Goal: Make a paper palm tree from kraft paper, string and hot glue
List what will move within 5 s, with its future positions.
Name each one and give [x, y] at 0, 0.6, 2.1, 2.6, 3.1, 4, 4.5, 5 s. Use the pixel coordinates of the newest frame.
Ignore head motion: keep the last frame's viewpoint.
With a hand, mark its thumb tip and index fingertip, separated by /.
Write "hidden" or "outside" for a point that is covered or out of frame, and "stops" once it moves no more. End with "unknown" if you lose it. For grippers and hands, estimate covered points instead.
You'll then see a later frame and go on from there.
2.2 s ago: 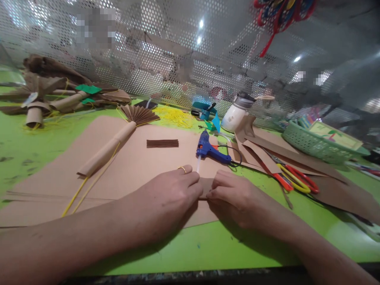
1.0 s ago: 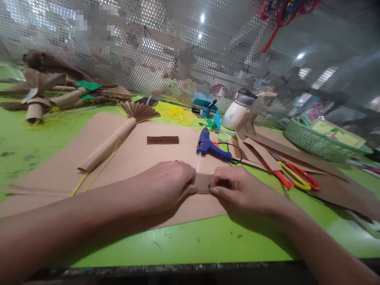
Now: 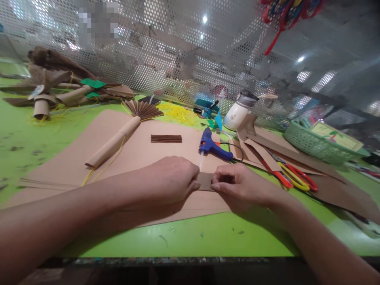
small kraft paper sheet with accordion pleats: [205, 182] [205, 181] [204, 182] [206, 181] [208, 183] [202, 200] stops
right hand: [215, 186]/[219, 192] [215, 187]/[219, 191] [235, 202]/[218, 193] [219, 192]/[221, 199] [222, 185]/[220, 192] [214, 189]/[216, 197] [214, 190]/[210, 198] [216, 196]/[219, 207]

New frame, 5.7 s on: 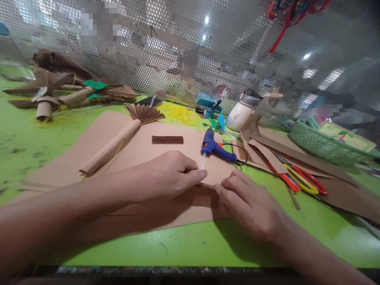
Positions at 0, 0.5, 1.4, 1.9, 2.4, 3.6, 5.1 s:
small kraft paper sheet with accordion pleats: [205, 192] [201, 201] [210, 200] [209, 202] [206, 198] [233, 219] [205, 200]
left hand: [202, 175]/[189, 190] [205, 188]/[193, 201] [205, 200]/[195, 203] [203, 198]/[192, 207] [191, 187]/[184, 199] [221, 215]/[220, 230] [202, 189]/[195, 200]
right hand: [223, 199]/[218, 203] [221, 198]/[211, 193] [222, 197]/[220, 203] [219, 201]/[215, 206] [220, 194]/[223, 206] [240, 220]/[234, 220] [212, 192]/[211, 201]

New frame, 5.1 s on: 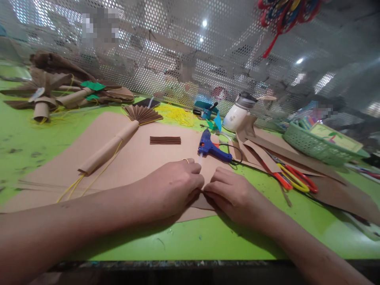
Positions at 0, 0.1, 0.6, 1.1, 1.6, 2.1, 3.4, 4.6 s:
small kraft paper sheet with accordion pleats: [201, 199] [201, 200] [203, 199] [203, 199] [204, 187] [203, 186] [206, 196] [210, 197]
left hand: [199, 188]/[192, 199] [199, 189]/[191, 199] [196, 192]/[190, 198] [189, 190]/[189, 198] [194, 183]/[192, 192] [200, 174]/[186, 197] [205, 188]/[197, 201] [195, 190]/[191, 195]
right hand: [208, 191]/[207, 200] [207, 191]/[210, 202] [210, 196]/[215, 204] [219, 199]/[222, 205] [222, 193]/[222, 208] [221, 191]/[212, 190] [215, 192]/[211, 199] [221, 190]/[222, 202]

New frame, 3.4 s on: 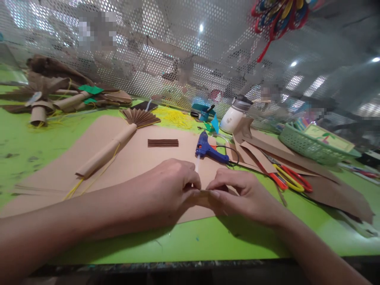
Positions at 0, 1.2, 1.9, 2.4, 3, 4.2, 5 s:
small kraft paper sheet with accordion pleats: [204, 198] [207, 198] [222, 202] [199, 193] [200, 198] [204, 199] [202, 191]
left hand: [202, 190]/[195, 203] [193, 192]/[189, 197] [211, 188]/[211, 198] [196, 185]/[190, 197] [199, 189]/[194, 197] [186, 199]/[192, 210] [197, 187]/[186, 201]
right hand: [212, 194]/[209, 200] [218, 191]/[220, 203] [223, 199]/[221, 206] [206, 191]/[201, 196] [205, 192]/[203, 197] [218, 204]/[220, 211] [216, 194]/[212, 199]

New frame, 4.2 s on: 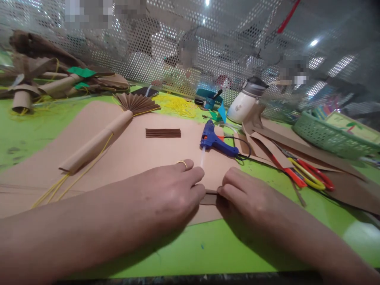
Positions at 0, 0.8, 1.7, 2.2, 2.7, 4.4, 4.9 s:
small kraft paper sheet with accordion pleats: [210, 197] [207, 189] [210, 199] [211, 196] [207, 194] [193, 192] [195, 185]
left hand: [189, 199]/[195, 210] [202, 186]/[188, 201] [209, 193]/[203, 201] [208, 192]/[197, 203] [195, 188]/[180, 201] [167, 167]/[175, 167] [194, 182]/[183, 198]
right hand: [225, 202]/[228, 211] [224, 193]/[219, 198] [221, 195]/[221, 207] [220, 195]/[215, 204] [221, 192]/[223, 204] [190, 194]/[188, 199] [200, 183]/[207, 194]

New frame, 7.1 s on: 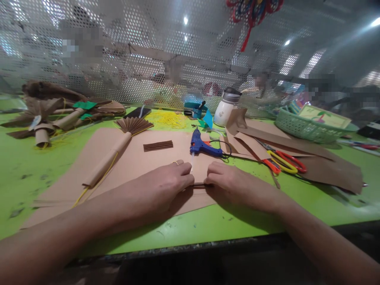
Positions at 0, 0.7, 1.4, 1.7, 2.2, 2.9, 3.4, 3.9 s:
small kraft paper sheet with accordion pleats: [199, 185] [195, 179] [198, 184] [197, 183] [197, 183] [213, 178] [199, 173] [200, 182]
left hand: [191, 188]/[191, 194] [192, 178]/[186, 191] [194, 186]/[190, 195] [195, 183]/[189, 192] [183, 181]/[181, 189] [200, 183]/[201, 189] [202, 169]/[196, 185] [205, 189]/[199, 195]
right hand: [211, 188]/[210, 193] [206, 181]/[203, 186] [202, 185]/[201, 188] [203, 184]/[202, 188] [208, 182]/[209, 188] [214, 190]/[199, 181] [202, 181]/[198, 180] [202, 183]/[206, 191]

